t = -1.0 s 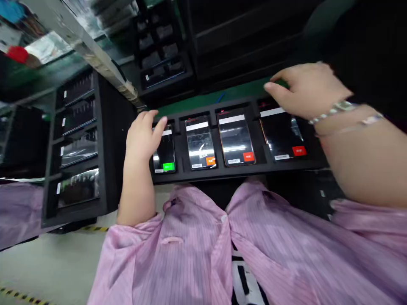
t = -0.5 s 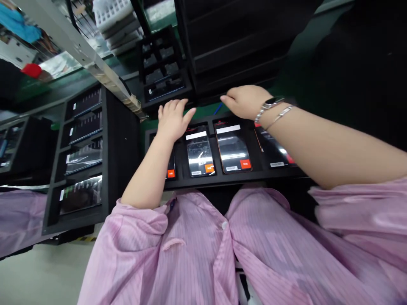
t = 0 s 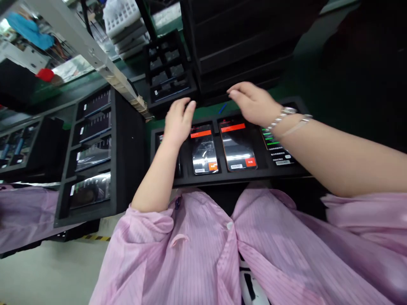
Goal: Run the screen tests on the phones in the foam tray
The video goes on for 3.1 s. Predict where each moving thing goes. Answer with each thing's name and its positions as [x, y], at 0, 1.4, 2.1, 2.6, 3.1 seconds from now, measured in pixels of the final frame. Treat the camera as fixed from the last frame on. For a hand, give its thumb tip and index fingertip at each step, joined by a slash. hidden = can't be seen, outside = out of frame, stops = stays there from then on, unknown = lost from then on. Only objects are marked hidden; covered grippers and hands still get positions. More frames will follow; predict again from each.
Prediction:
left hand: [194, 101]/[193, 99] [168, 171]/[157, 158] [164, 181]/[150, 165] [152, 181]/[140, 161] [182, 185]/[168, 166]
right hand: [233, 92]/[228, 93] [207, 164]/[199, 160] unknown

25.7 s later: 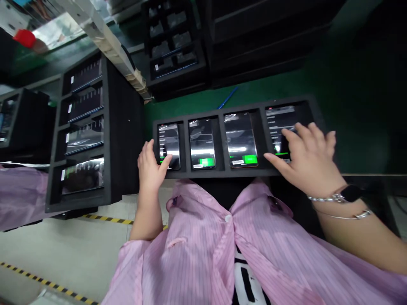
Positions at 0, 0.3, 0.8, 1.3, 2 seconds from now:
left hand: [171, 154]/[153, 139] [172, 154]/[162, 143] [208, 170]/[196, 146] [213, 169]/[206, 153] [212, 167]/[209, 150]
right hand: [268, 152]/[283, 129] [268, 151]/[291, 124] [252, 167]/[261, 141] [245, 171]/[254, 144] [252, 167]/[261, 144]

